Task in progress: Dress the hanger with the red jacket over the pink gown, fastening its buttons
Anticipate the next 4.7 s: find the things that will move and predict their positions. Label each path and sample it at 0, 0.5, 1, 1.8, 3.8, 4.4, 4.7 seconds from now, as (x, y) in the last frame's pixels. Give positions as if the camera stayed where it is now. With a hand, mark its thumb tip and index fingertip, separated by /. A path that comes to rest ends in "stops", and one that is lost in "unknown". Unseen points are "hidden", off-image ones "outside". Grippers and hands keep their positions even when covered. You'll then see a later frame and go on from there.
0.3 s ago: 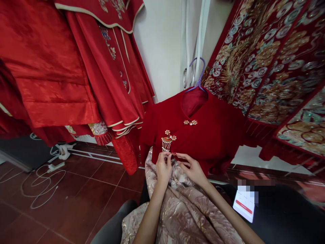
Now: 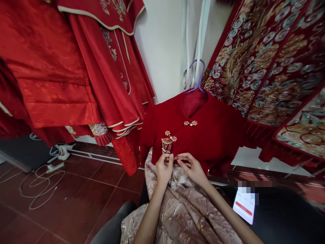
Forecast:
red velvet jacket: (193, 134) (195, 133) (198, 133) (216, 134) (168, 152) (164, 156) (164, 156)
pink brocade gown: (181, 208) (181, 208) (181, 208) (181, 208) (181, 208) (191, 186) (191, 186)
left hand: (173, 156)/(174, 159) (172, 138)/(174, 136) (175, 134)/(177, 134) (197, 126)/(195, 126) (154, 139)/(154, 140) (163, 104)/(166, 104) (164, 105)/(165, 108)
right hand: (179, 161)/(179, 157) (185, 157)/(192, 159) (186, 158)/(192, 160) (198, 160)/(204, 165) (222, 129)/(225, 130) (244, 109)/(238, 109) (242, 108)/(240, 107)

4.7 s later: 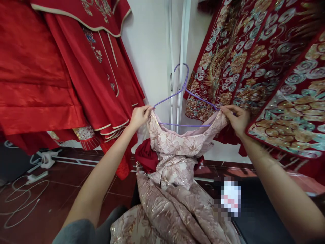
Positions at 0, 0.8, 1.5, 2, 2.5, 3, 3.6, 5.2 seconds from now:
left hand: (151, 108)/(153, 110) (159, 117)/(161, 122) (155, 111)/(156, 117) (160, 114)/(161, 121) (149, 117)/(151, 119) (139, 116)/(140, 111) (151, 101)/(152, 96) (149, 140)/(144, 141)
right hand: (222, 109)/(221, 108) (231, 140)/(231, 141) unknown

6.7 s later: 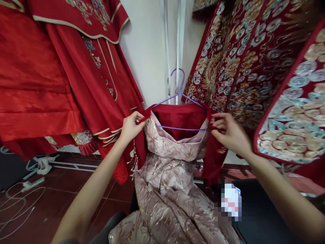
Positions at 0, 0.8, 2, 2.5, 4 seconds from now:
red velvet jacket: (179, 122) (181, 138) (181, 140) (181, 140) (176, 138)
left hand: (148, 119)/(144, 119) (175, 131)/(172, 127) (179, 133)/(178, 131) (179, 132)/(181, 133) (157, 144)/(159, 142)
right hand: (213, 130)/(213, 117) (186, 132)/(184, 128) (183, 130)/(181, 127) (182, 131)/(181, 127) (168, 147)/(164, 144)

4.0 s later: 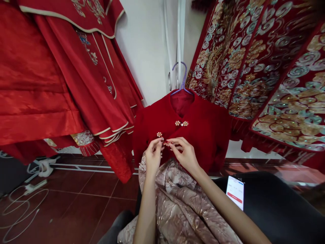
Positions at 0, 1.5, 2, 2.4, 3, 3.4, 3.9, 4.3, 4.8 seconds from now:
left hand: (161, 142)/(162, 139) (164, 141)/(162, 137) (164, 141)/(163, 138) (164, 155)/(166, 150) (164, 164)/(163, 150) (158, 160)/(156, 151) (162, 161)/(163, 155) (163, 158)/(163, 155) (160, 158)/(160, 154)
right hand: (172, 144)/(167, 142) (169, 139)/(165, 136) (168, 137)/(164, 135) (181, 153)/(180, 150) (174, 159)/(174, 157) (174, 161)/(173, 160) (170, 158)/(168, 156) (167, 155)/(165, 154) (167, 154)/(166, 153)

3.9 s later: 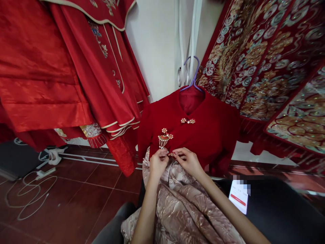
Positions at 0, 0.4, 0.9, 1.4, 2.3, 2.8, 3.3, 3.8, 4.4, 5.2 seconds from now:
red velvet jacket: (189, 132) (189, 132) (189, 132) (189, 133) (189, 133) (189, 132) (190, 132) (190, 132) (194, 133) (196, 133)
left hand: (166, 158)/(168, 152) (168, 155)/(168, 152) (165, 154)/(165, 151) (167, 156)/(168, 152) (171, 155)/(171, 156) (169, 135)/(170, 133) (170, 134)/(171, 133) (167, 129)/(174, 130) (191, 123)/(190, 121) (184, 118)/(185, 111)
right hand: (176, 155)/(173, 153) (173, 152)/(170, 151) (173, 152)/(171, 151) (182, 155)/(180, 152) (176, 159)/(177, 156) (183, 158)/(190, 156) (184, 157)/(190, 156) (185, 160)/(192, 157) (199, 172)/(200, 166) (192, 116)/(211, 97)

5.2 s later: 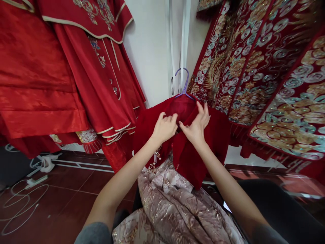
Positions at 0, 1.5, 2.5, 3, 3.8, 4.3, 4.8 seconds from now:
red velvet jacket: (183, 138) (150, 156) (152, 161) stops
pink brocade gown: (174, 205) (174, 205) (177, 190) (177, 192) (176, 189) stops
left hand: (176, 124)/(177, 117) (148, 139)/(148, 134) (153, 129)/(150, 137) (165, 117)/(169, 121) (159, 118)/(161, 124) (159, 118)/(161, 123) (162, 120)/(167, 127)
right hand: (184, 121)/(200, 104) (209, 138)/(211, 135) (228, 132)/(226, 132) (224, 140)/(224, 138) (238, 125)/(235, 125) unknown

